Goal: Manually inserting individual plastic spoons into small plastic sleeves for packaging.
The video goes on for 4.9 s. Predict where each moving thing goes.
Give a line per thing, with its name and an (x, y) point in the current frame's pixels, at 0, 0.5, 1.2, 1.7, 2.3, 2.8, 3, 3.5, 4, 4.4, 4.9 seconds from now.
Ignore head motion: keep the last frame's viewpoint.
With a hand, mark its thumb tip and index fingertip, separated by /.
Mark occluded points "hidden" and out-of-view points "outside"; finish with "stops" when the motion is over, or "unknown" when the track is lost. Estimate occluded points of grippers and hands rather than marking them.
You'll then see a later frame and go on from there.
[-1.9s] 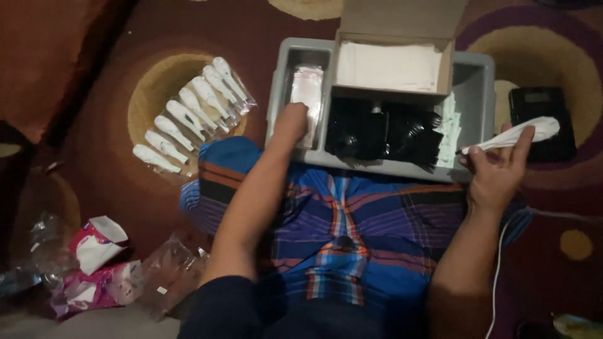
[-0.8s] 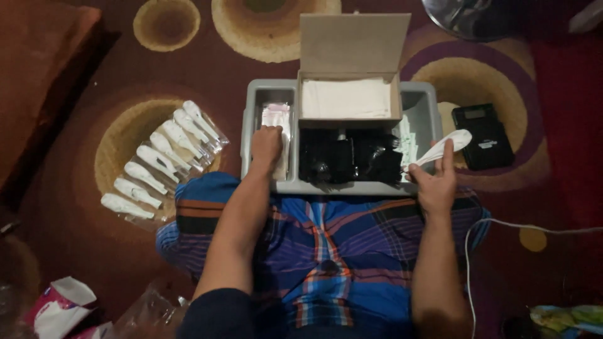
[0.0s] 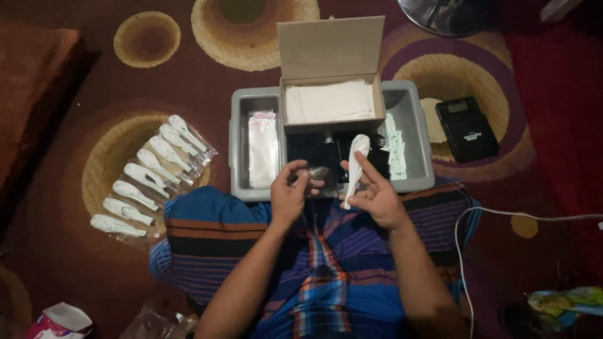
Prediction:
napkin-wrapped plastic spoon: (355, 168) (371, 156) (385, 152) (369, 158) (373, 156) (374, 157) (378, 154) (347, 168) (321, 188) stops
clear plastic sleeve: (318, 181) (321, 189) (324, 198) (335, 196) (338, 192) (342, 184) (328, 182) (298, 151) (303, 152) (305, 156) (317, 171)
left hand: (306, 174)/(306, 163) (314, 176)/(316, 168) (331, 193)/(332, 184) (333, 203)/(335, 200) (337, 211)/(340, 200) (340, 211)/(343, 203) (331, 199)/(331, 187) (295, 148)/(287, 141) (295, 151)/(287, 143) (305, 155)/(297, 146) (309, 164)/(306, 152)
right hand: (348, 205)/(359, 153) (356, 182)/(380, 142) (363, 176)/(398, 139) (352, 189)/(377, 145) (356, 185)/(382, 143) (355, 184)/(382, 143) (358, 182)/(387, 143) (337, 202)/(351, 155) (329, 222)/(320, 182) stops

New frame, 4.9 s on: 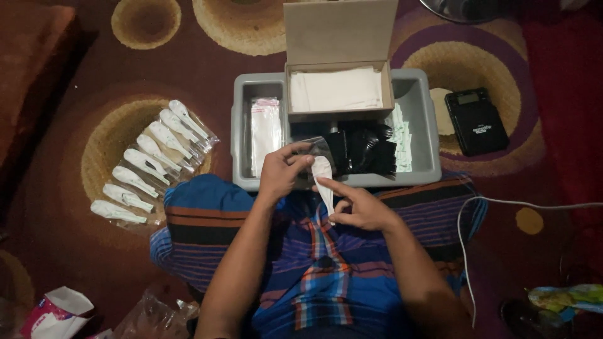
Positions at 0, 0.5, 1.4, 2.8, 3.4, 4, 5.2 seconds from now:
napkin-wrapped plastic spoon: (324, 185) (328, 184) (326, 178) (326, 180) (315, 169) (308, 161) (287, 145)
clear plastic sleeve: (319, 166) (321, 174) (313, 159) (315, 160) (306, 157) (298, 149) (268, 137)
left hand: (311, 158)/(309, 145) (315, 169)/(312, 150) (318, 180)/(313, 158) (330, 189)/(324, 173) (321, 176)/(310, 159) (313, 166)/(299, 159) (299, 143)/(280, 152)
right hand: (332, 218)/(319, 180) (335, 215)/(331, 196) (339, 208)/(349, 181) (340, 211)/(348, 183) (393, 170)/(395, 144) (406, 161)/(408, 155) (349, 190)/(346, 184)

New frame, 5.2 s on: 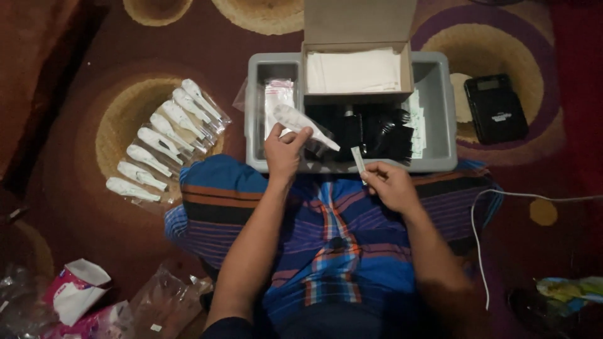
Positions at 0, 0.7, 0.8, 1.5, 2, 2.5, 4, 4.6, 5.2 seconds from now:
napkin-wrapped plastic spoon: (304, 126) (316, 133) (317, 134) (326, 139) (327, 139) (329, 140) (327, 139) (319, 133) (324, 134)
clear plastic sleeve: (285, 118) (301, 123) (303, 125) (314, 131) (317, 132) (322, 135) (323, 136) (315, 132) (320, 133)
paper-wrapped toothpick: (359, 163) (344, 168) (345, 168) (348, 163) (349, 163) (348, 161) (346, 161) (342, 157) (342, 155)
left hand: (317, 125)/(296, 133) (326, 139)/(310, 131) (329, 140)/(313, 131) (336, 144)/(321, 137) (337, 147)/(323, 140) (339, 147)/(326, 142) (342, 155)/(330, 138) (336, 147)/(322, 141) (338, 150)/(322, 144)
right hand: (365, 175)/(361, 169) (354, 176)/(348, 174) (353, 174)/(349, 173) (356, 172)/(357, 168) (357, 169)/(359, 167) (356, 169)/(358, 167) (352, 167)/(357, 167) (352, 170)/(353, 163) (352, 168)/(354, 169)

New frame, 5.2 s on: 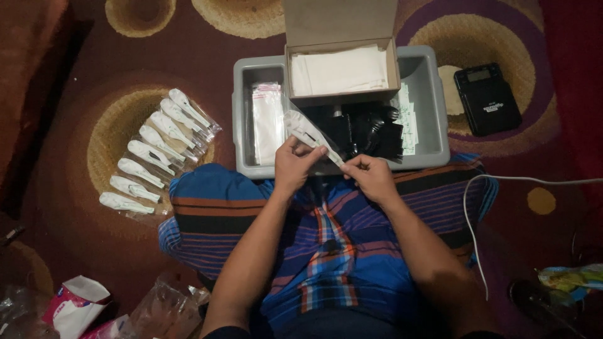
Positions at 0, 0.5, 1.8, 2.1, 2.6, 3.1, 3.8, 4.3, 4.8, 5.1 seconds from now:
paper-wrapped toothpick: (333, 155) (332, 155) (326, 149) (324, 148) (324, 149) (323, 148) (322, 151) hidden hidden hidden
left hand: (327, 150)/(311, 145) (334, 153)/(318, 146) (332, 157)/(320, 147) (335, 160)/(323, 149) (336, 161)/(324, 152) (340, 162)/(329, 149) (334, 152)/(324, 154) (333, 157)/(323, 157) stops

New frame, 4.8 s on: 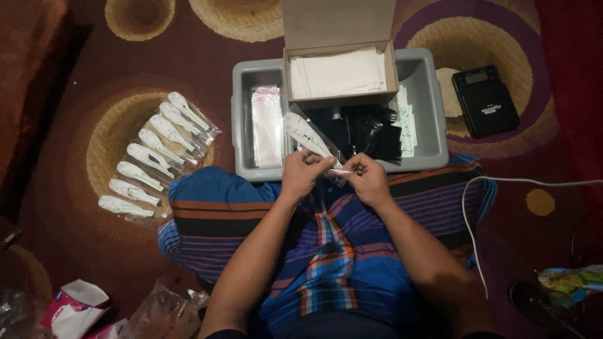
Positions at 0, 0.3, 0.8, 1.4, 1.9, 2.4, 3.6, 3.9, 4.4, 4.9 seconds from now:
left hand: (335, 161)/(326, 157) (336, 162)/(326, 155) (330, 158)/(320, 148) (334, 159)/(324, 147) (328, 156)/(318, 147) (332, 158)/(319, 157) (331, 157)/(319, 155) (329, 153)/(317, 154) stops
right hand: (338, 172)/(344, 170) (340, 172)/(344, 170) (340, 173)/(344, 167) (342, 169)/(339, 167) (340, 175)/(342, 176) (344, 173)/(345, 168) (337, 180)/(343, 157) stops

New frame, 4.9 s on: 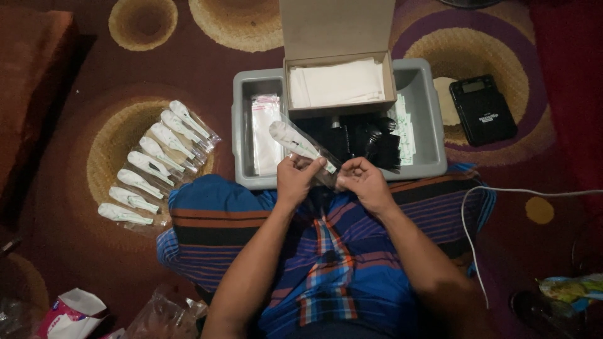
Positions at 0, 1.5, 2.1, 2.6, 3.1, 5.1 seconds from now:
napkin-wrapped plastic spoon: (300, 144) (275, 140) (199, 158) outside (44, 280) (32, 277)
clear plastic sleeve: (304, 149) (285, 148) (212, 163) outside (52, 281) (42, 279)
left hand: (325, 158)/(315, 160) (308, 151)/(294, 151) (265, 147)/(252, 156) (76, 231)/(69, 229) (109, 259)/(105, 254) (340, 208)/(332, 194)
right hand: (337, 181)/(342, 166) (328, 223)/(338, 219) (332, 225)/(339, 219) (328, 223)/(339, 225) (314, 215)/(329, 221) unknown

